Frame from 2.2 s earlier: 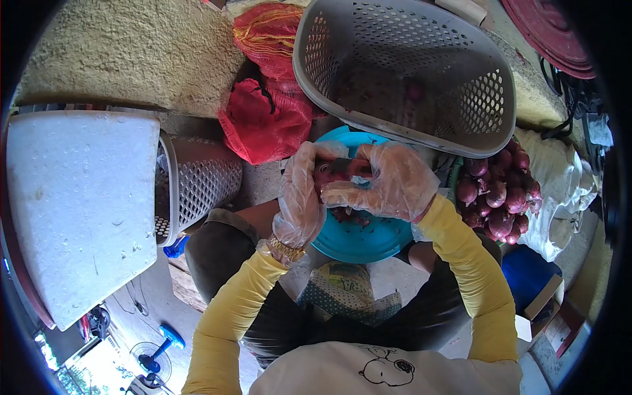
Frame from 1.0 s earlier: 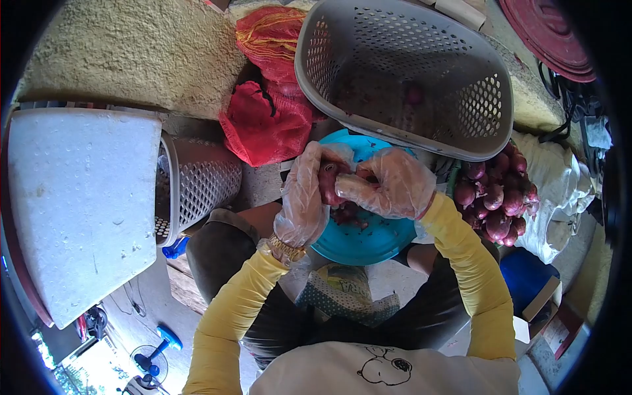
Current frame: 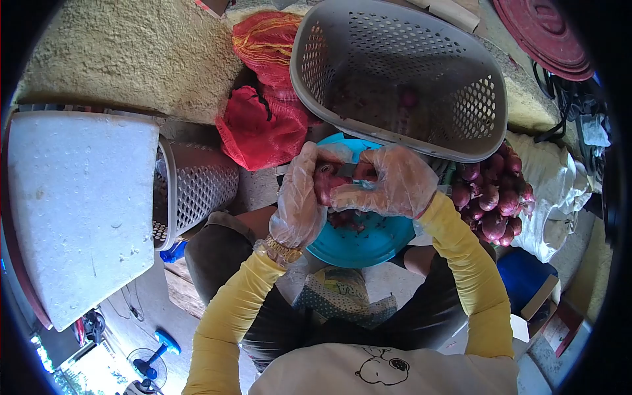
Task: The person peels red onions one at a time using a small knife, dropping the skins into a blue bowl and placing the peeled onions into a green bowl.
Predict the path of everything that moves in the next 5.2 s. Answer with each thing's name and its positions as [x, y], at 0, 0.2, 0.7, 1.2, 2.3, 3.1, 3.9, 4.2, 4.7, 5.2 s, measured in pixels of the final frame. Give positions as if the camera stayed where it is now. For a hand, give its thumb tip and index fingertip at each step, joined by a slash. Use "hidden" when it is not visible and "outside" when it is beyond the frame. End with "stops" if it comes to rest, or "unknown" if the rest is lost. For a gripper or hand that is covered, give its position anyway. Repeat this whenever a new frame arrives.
red onion: [330, 183] [331, 183] [330, 184] [327, 179] [320, 175] [322, 175] [319, 172] [325, 175] [325, 175] [317, 166]
small knife with red handle: [357, 171] [358, 172] [361, 173] [356, 165] [351, 172] [354, 170] [356, 181] [352, 167] [353, 170] [356, 200]
left hand: [306, 152]/[333, 155] [303, 151]/[333, 155] [302, 150]/[336, 154] [302, 145]/[331, 149] [290, 144]/[320, 143] [290, 144]/[322, 143] [286, 138]/[315, 142] [293, 144]/[326, 143] [292, 145]/[326, 144] [284, 135]/[316, 136]
right hand: [340, 211]/[361, 175] [340, 210]/[367, 181] [345, 215]/[363, 178] [339, 204]/[353, 162] [330, 199]/[351, 175] [333, 205]/[344, 157] [342, 215]/[363, 178] [339, 206]/[362, 165] [335, 204]/[362, 175] [345, 226]/[364, 195]

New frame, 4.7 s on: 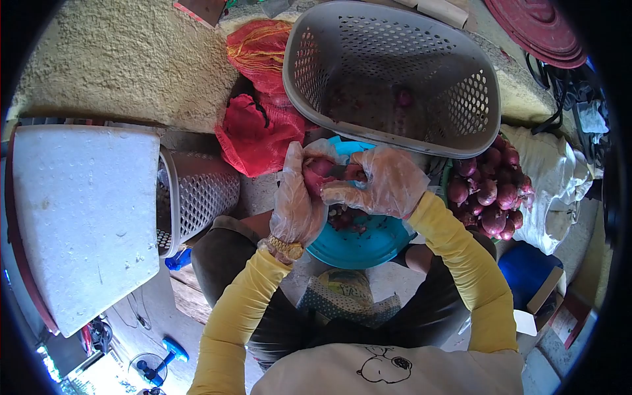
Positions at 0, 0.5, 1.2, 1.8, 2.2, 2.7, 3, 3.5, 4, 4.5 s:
red onion: [320, 178] [312, 169] [315, 174] [319, 175] [322, 174] [314, 169] [312, 171] [250, 148] [244, 156] [296, 147]
small knife with red handle: [347, 172] [352, 200] [348, 164] [348, 170] [348, 182] [351, 192] [352, 193] [444, 148] [475, 130] [354, 141]
left hand: [286, 150]/[320, 148] [278, 141]/[309, 140] [289, 149]/[314, 149] [294, 144]/[324, 148] [293, 142]/[323, 147] [285, 144]/[313, 140] [285, 147]/[310, 141] [212, 125]/[241, 108] [211, 139]/[236, 120] [251, 118]/[290, 106]
right hand: [330, 205]/[357, 176] [341, 226]/[359, 196] [336, 202]/[350, 165] [330, 200]/[350, 174] [332, 206]/[354, 194] [345, 222]/[367, 188] [346, 221]/[364, 188] [457, 93]/[444, 91] [487, 63]/[466, 73] [318, 182]/[367, 153]

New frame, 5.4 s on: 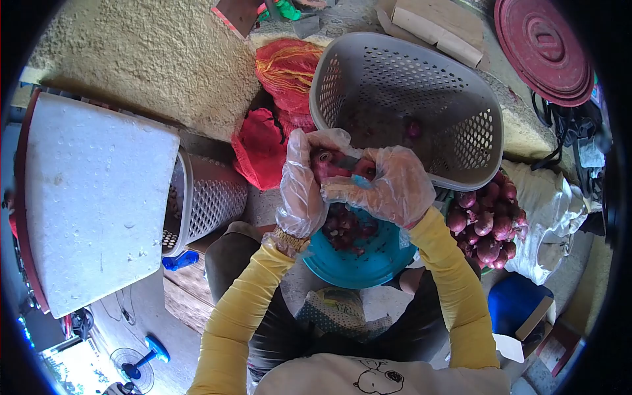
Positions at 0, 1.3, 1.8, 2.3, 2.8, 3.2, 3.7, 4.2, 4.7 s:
red onion: [329, 166] [339, 172] [335, 172] [339, 175] [339, 174] [342, 175] [347, 180] [344, 177] [352, 184]
small knife with red handle: [357, 165] [363, 162] [363, 164] [369, 175] [369, 165] [369, 168] [368, 185] [373, 194] [376, 179]
left hand: [289, 136]/[336, 140] [315, 145]/[349, 140] [306, 138]/[345, 143] [316, 140]/[350, 153] [314, 142]/[350, 148] [317, 142]/[354, 148] [317, 143]/[349, 157] [312, 138]/[350, 152] [324, 141]/[359, 162]
right hand: [334, 199]/[364, 167] [341, 199]/[374, 166] [340, 190]/[366, 170] [347, 189]/[372, 189] [345, 190]/[372, 168] [345, 185]/[362, 172] [351, 212]/[371, 189] [359, 228]/[379, 187] [359, 214]/[373, 165]

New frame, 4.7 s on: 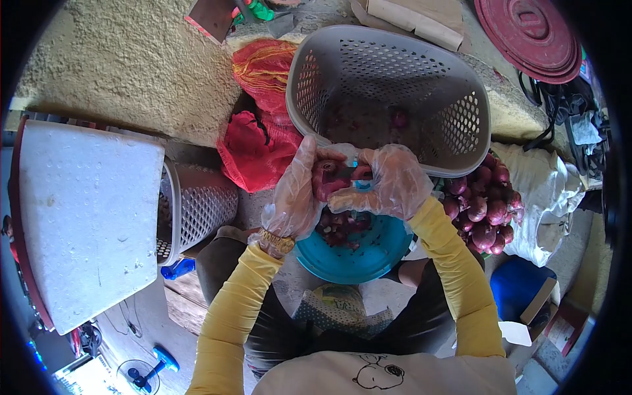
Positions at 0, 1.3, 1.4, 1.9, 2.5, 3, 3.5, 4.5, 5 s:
red onion: [331, 180] [329, 179] [329, 177] [328, 177] [321, 170] [332, 168] [328, 156] [331, 159] [333, 161]
small knife with red handle: [354, 173] [355, 174] [355, 173] [352, 192] [360, 168] [364, 160] [373, 146] [366, 152] [362, 170]
left hand: [298, 140]/[337, 157] [297, 140]/[335, 155] [297, 137]/[333, 153] [300, 134]/[334, 152] [290, 137]/[320, 140] [312, 141]/[336, 133] [305, 138]/[338, 131] [306, 138]/[329, 126] [306, 144]/[335, 130]
right hand: [339, 210]/[350, 159] [341, 206]/[352, 158] [341, 207]/[349, 158] [337, 216]/[360, 185] [345, 204]/[368, 169] [350, 193]/[376, 161] [351, 171]/[378, 150] [341, 164]/[356, 167] [344, 188]/[360, 173]

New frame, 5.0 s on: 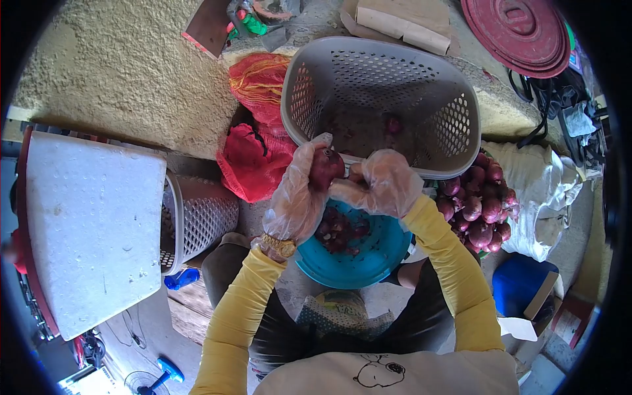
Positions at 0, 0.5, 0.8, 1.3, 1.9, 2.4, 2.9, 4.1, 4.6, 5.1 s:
red onion: [326, 169] [328, 160] [339, 165] [352, 171] [353, 175] [354, 177] [349, 181] [332, 177] [355, 184] [351, 182]
small knife with red handle: [354, 176] [363, 190] [373, 201] [391, 172] [383, 162] [384, 167] [380, 182] [388, 217] [381, 176] [377, 173]
left hand: [300, 154]/[326, 140] [303, 140]/[327, 129] [322, 146]/[341, 134] [331, 146]/[354, 143] [338, 153]/[360, 150] [332, 151]/[361, 152] [329, 157]/[353, 171] [298, 150]/[331, 148] [334, 146]/[374, 160] [326, 144]/[363, 155]
right hand: [337, 193]/[352, 179] [355, 216]/[375, 193] [379, 215]/[390, 203] [393, 185]/[388, 181] [365, 180]/[388, 164] [363, 173]/[376, 175] [358, 185]/[366, 186] [380, 237]/[396, 219] [368, 219]/[389, 175] [359, 209]/[380, 172]

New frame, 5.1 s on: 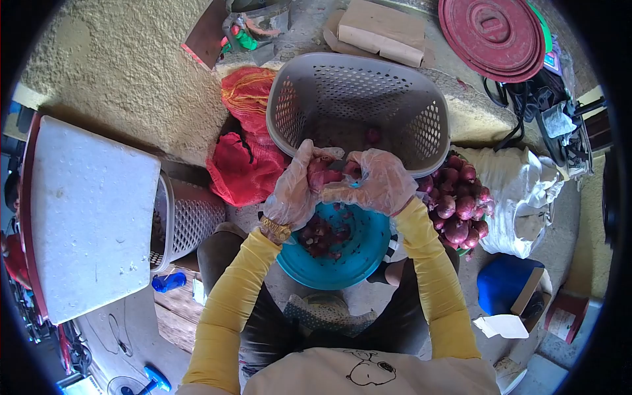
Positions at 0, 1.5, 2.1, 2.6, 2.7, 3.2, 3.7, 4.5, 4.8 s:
small knife with red handle: [347, 167] [348, 172] [347, 179] stops
left hand: [303, 143]/[335, 153] [300, 143]/[340, 163] [304, 143]/[346, 165] [304, 146]/[338, 166] [305, 144]/[341, 166] [305, 145]/[340, 168] [307, 146]/[337, 169] [299, 144]/[337, 165] [298, 144]/[334, 164]
right hand: [331, 197]/[351, 167] [332, 206]/[354, 173] [328, 199]/[340, 183] [333, 209]/[352, 177] [331, 211]/[356, 178] [334, 206]/[353, 180] [332, 203]/[350, 183] [332, 211]/[356, 174] [328, 211]/[349, 176]

